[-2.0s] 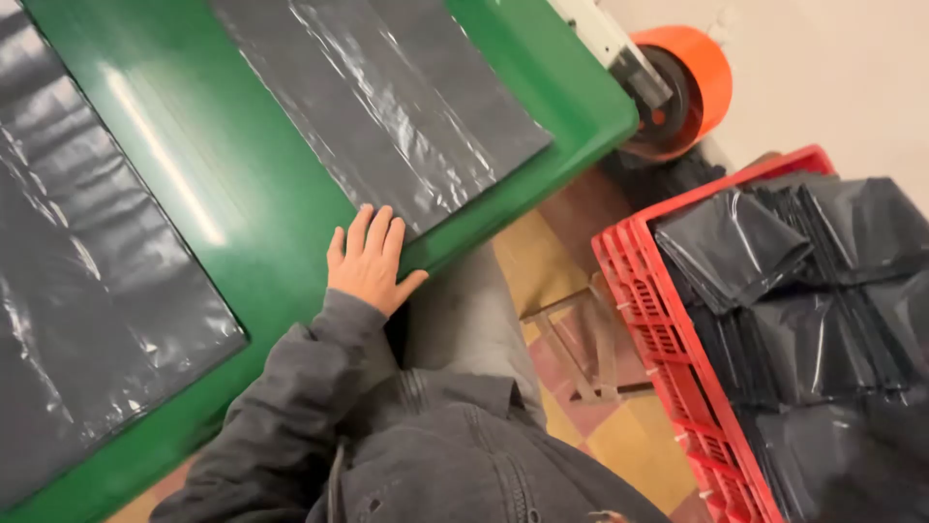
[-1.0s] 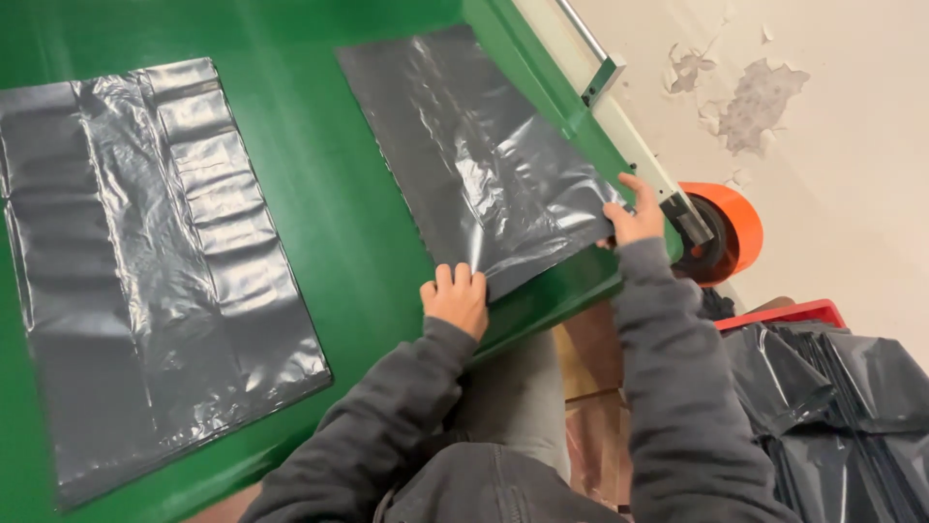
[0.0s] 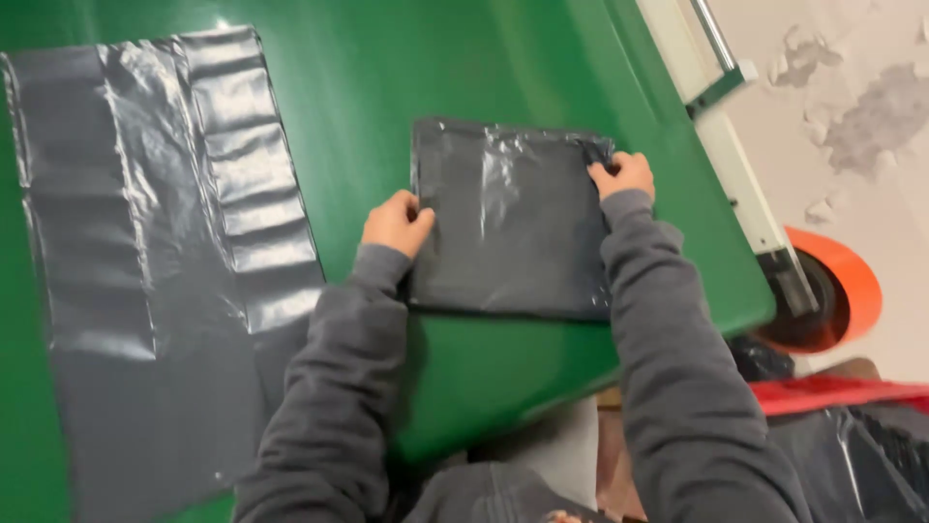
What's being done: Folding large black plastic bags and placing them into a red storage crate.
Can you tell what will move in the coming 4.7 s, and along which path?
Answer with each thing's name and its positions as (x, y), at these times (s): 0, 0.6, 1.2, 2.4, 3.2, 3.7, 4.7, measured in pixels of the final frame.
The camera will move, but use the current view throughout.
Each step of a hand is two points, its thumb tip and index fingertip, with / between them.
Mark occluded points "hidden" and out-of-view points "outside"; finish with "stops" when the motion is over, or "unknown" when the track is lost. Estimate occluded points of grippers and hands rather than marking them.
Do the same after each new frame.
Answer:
black plastic bag: (508, 221) (495, 220) (526, 286) (591, 298) (561, 334) stops
black plastic bag: (167, 276) (167, 276) (167, 276) (167, 276) (167, 276) (216, 331) (358, 262)
left hand: (429, 212)/(415, 211) (438, 202)/(455, 194) (456, 301)/(435, 262) (535, 268)/(516, 259) (358, 481)/(301, 421) (305, 459)/(297, 442) (221, 214)/(201, 205)
right hand: (591, 166)/(611, 164) (558, 164)/(567, 148) (599, 311)/(588, 299) (540, 295)/(550, 272) (403, 408)/(379, 359) (363, 429)/(324, 415) (386, 177)/(392, 144)

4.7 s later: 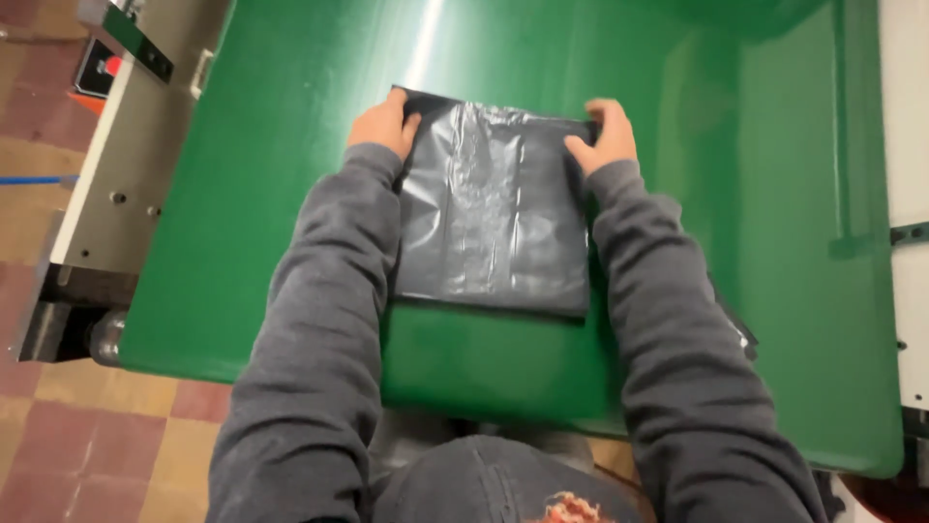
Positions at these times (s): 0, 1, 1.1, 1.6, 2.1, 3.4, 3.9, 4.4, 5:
black plastic bag: (733, 328) (733, 328) (733, 328) (733, 328) (733, 328) outside outside hidden hidden
black plastic bag: (493, 206) (485, 263) (483, 267) (511, 290) (571, 313) outside outside hidden hidden
black plastic bag: hidden hidden hidden hidden hidden hidden (722, 273) (722, 273) (728, 243)
left hand: (417, 110)/(403, 96) (402, 274)/(377, 225) (401, 310)/(393, 273) (459, 268)/(470, 301) (560, 306)/(548, 292) (733, 518)/(769, 506) (702, 454)/(735, 431) (700, 472)/(744, 428) (715, 471)/(715, 419)
right hand: (568, 137)/(589, 109) (557, 321)/(554, 310) (549, 329)/(550, 314) (517, 358)/(510, 350) (633, 385)/(664, 344) outside outside outside (843, 378)/(869, 373)

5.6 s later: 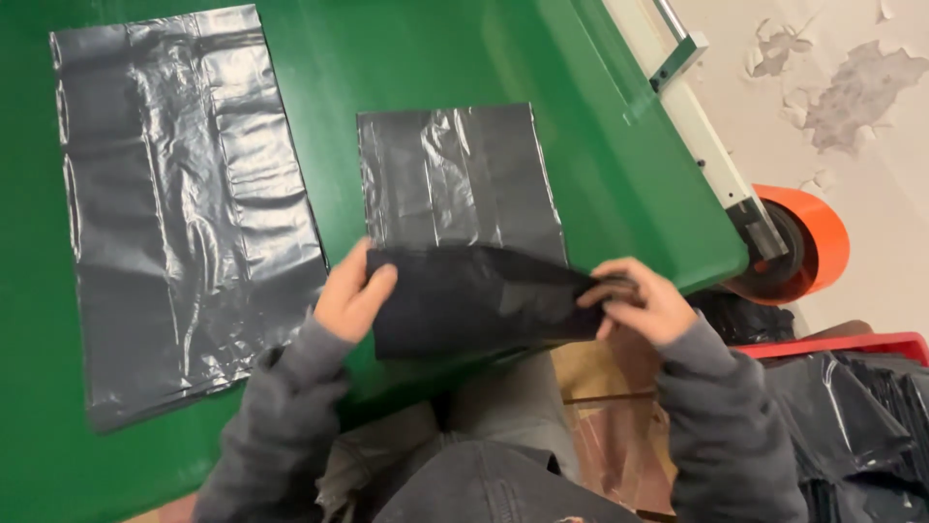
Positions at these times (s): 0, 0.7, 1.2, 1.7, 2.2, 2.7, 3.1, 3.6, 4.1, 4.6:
black plastic bag: (464, 240) (465, 190) (444, 191) (458, 223) (476, 245) (516, 233) (500, 239) stops
black plastic bag: (189, 211) (189, 211) (189, 211) (189, 211) (189, 211) (189, 211) (189, 211) (196, 205) (308, 277) (333, 219)
left hand: (392, 270)/(394, 259) (389, 202)/(370, 184) (372, 179)/(396, 169) (377, 221)/(354, 199) (450, 315)/(451, 305) (487, 220)/(468, 215) (408, 297)/(358, 262) (291, 339)/(268, 322) (211, 514)/(194, 493) (182, 207)/(171, 220)
right hand: (610, 302)/(598, 270) (510, 114)/(528, 97) (490, 130)/(491, 118) (523, 248)/(516, 241) (472, 320)/(453, 287) (546, 248)/(530, 236) (511, 278)/(514, 259) (328, 301)/(304, 253) (443, 374)/(430, 362) (359, 135)/(364, 117)

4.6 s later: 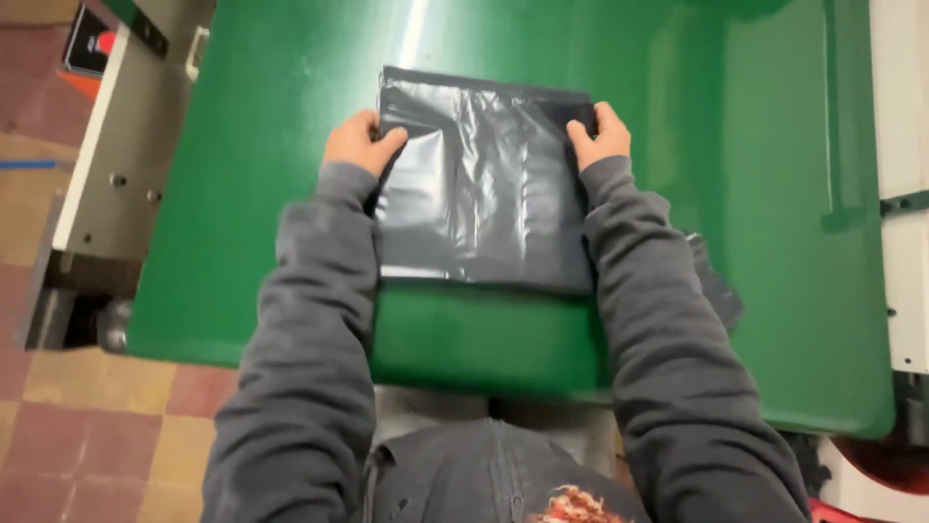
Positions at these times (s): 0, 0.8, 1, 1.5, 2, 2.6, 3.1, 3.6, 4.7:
black plastic bag: (711, 283) (711, 283) (711, 283) (711, 283) (711, 283) (675, 302) (705, 336) outside hidden
black plastic bag: (486, 182) (482, 192) (468, 214) (469, 239) (503, 273) (652, 284) (648, 303) outside hidden
left hand: (399, 124)/(380, 131) (387, 119)/(438, 150) (344, 141)/(404, 160) (404, 308)/(402, 298) (478, 250)/(451, 246) (654, 258)/(624, 237) (665, 311)/(651, 291) (791, 470)/(793, 430) (668, 443)/(704, 381)
right hand: (574, 120)/(587, 104) (557, 162)/(558, 151) (554, 246)/(548, 238) (467, 320)/(449, 287) (533, 321)/(525, 300) (700, 297)/(761, 292) (716, 333)/(792, 278) outside outside

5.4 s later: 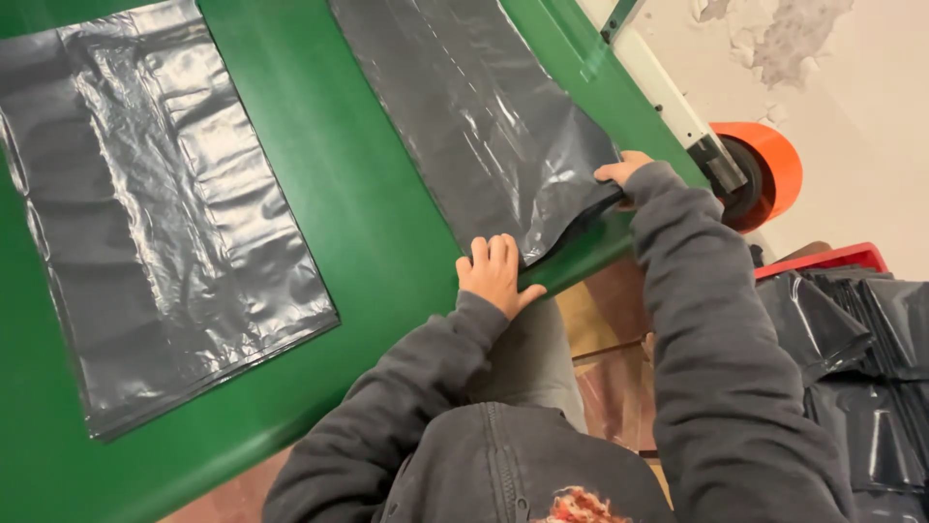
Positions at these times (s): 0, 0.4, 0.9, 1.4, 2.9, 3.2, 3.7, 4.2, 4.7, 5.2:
black plastic bag: (472, 109) (480, 161) (456, 197) (457, 166) (463, 236) (475, 222) (463, 223) (463, 228) (452, 218) (452, 218)
black plastic bag: (160, 211) (160, 211) (160, 211) (160, 211) (160, 211) (160, 211) (160, 211) (160, 211) (182, 189) (254, 229)
left hand: (538, 289)/(501, 238) (463, 305)/(463, 293) (360, 158)/(358, 172) (379, 168)/(352, 141) (424, 243)/(383, 197) (415, 296)/(411, 270) (420, 208)/(429, 233) (396, 278)/(357, 254) (288, 317)/(261, 298) (222, 437)/(212, 414)
right hand: (596, 172)/(612, 166) (633, 202)/(634, 166) (547, 152)/(561, 149) (507, 98)/(526, 62) (498, 216)/(511, 173) (457, 280)/(449, 231) (496, 241)/(486, 235) (477, 240)/(494, 213) (314, 285)/(279, 242) (345, 346)/(332, 336)

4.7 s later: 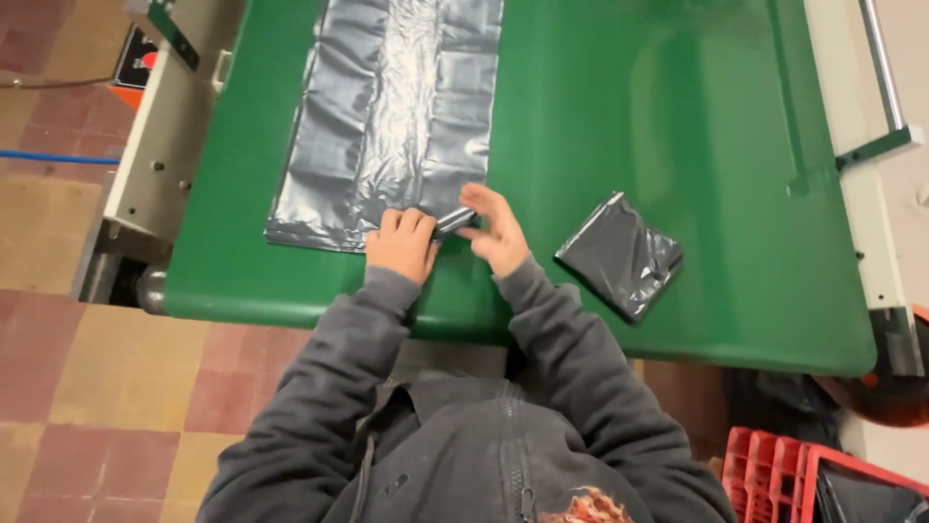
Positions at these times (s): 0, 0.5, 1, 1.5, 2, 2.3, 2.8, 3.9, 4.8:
black plastic bag: (620, 256) (620, 256) (620, 256) (620, 256) (620, 256) (620, 256) (620, 256) (636, 231) (696, 360)
black plastic bag: (392, 102) (423, 155) (474, 159) (482, 163) (481, 195) (484, 220) (475, 224) (510, 208) (716, 401)
left hand: (439, 250)/(430, 222) (350, 314)/(356, 291) (391, 84)/(384, 85) (431, 111)/(413, 94) (369, 154)/(378, 145) (407, 268)/(411, 232) (400, 279)/(401, 274) (476, 191)/(462, 172) (656, 352)/(683, 334)
right hand: (481, 237)/(474, 185) (488, 303)/(485, 288) (564, 131)/(569, 115) (546, 125)/(564, 105) (554, 236)/(548, 225) (553, 260)/(550, 246) (436, 297)/(432, 263) (655, 254)/(713, 238) (681, 406)/(704, 412)

